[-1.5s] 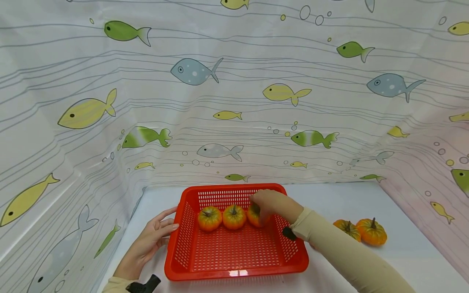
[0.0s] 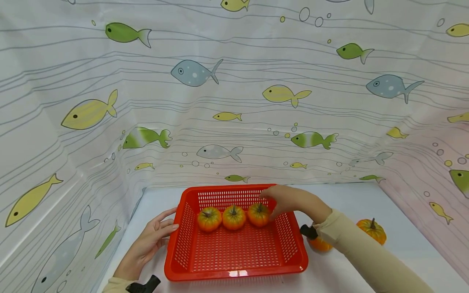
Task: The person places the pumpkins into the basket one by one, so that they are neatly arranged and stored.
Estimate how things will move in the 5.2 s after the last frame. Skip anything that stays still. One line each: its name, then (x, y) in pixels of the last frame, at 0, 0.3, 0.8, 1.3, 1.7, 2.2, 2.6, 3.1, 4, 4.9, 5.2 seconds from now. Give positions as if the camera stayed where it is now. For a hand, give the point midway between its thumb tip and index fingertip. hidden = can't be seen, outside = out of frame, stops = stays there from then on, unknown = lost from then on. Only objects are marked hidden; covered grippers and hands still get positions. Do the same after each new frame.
small orange pumpkin: (320, 238) (320, 238) (320, 238) (320, 238) (320, 238) (320, 238) (321, 236) (319, 233) (316, 220) (306, 207) (298, 205)
right hand: (261, 210) (264, 206) (275, 202) (291, 203) (303, 223) (312, 237) (313, 239) (311, 235) (309, 220) (298, 207) (290, 206)

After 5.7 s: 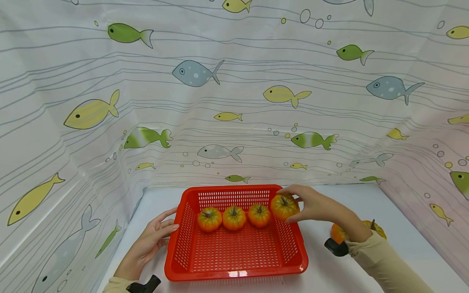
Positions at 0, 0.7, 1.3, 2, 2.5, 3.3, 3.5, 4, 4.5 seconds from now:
small orange pumpkin: (284, 208) (263, 214) (248, 224) (228, 236) (217, 243) (208, 252) stops
right hand: (277, 209) (257, 217) (239, 227) (219, 240) (209, 246) (201, 256) stops

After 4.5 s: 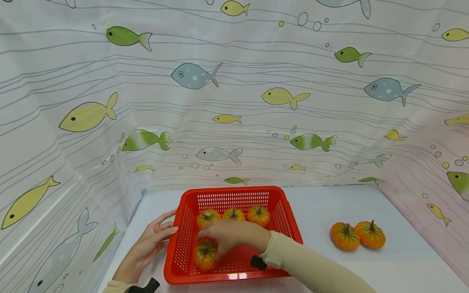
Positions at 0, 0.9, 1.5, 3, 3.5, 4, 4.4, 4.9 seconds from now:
right hand: (200, 256) (210, 241) (226, 229) (285, 218) (309, 224) (327, 230) (335, 230) (337, 237)

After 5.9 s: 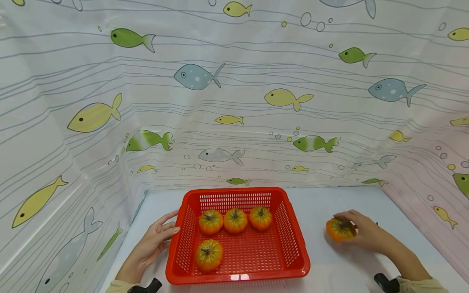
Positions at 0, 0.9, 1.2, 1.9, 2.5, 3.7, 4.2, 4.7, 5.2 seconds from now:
small orange pumpkin: (341, 230) (328, 221) (325, 218) (309, 212) (288, 216) (259, 233) (248, 237) (240, 245) (237, 251)
right hand: (332, 232) (319, 223) (317, 219) (301, 214) (281, 219) (251, 237) (240, 241) (232, 248) (231, 254)

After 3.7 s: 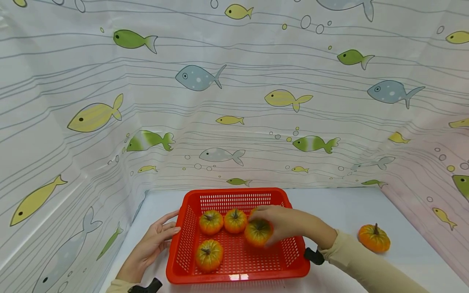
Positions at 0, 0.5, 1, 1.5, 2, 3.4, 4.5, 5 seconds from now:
small orange pumpkin: (259, 233) (248, 237) (240, 245) (237, 251) stops
right hand: (251, 237) (240, 241) (232, 248) (231, 254) (230, 254) (249, 228) (302, 216) (330, 218)

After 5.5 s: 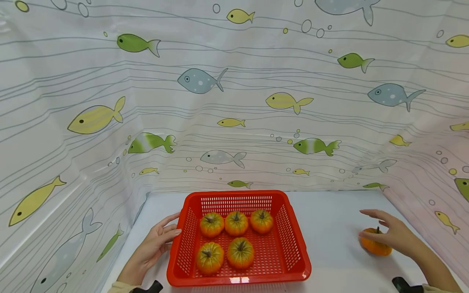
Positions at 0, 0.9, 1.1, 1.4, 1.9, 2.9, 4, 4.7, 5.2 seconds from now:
small orange pumpkin: (376, 242) (376, 242) (374, 243) (374, 243) (369, 240) (343, 228) (309, 214) (281, 219) hidden
right hand: (357, 224) (370, 233) (369, 235) (369, 235) (363, 233) (336, 224) (302, 214) (272, 222) unknown

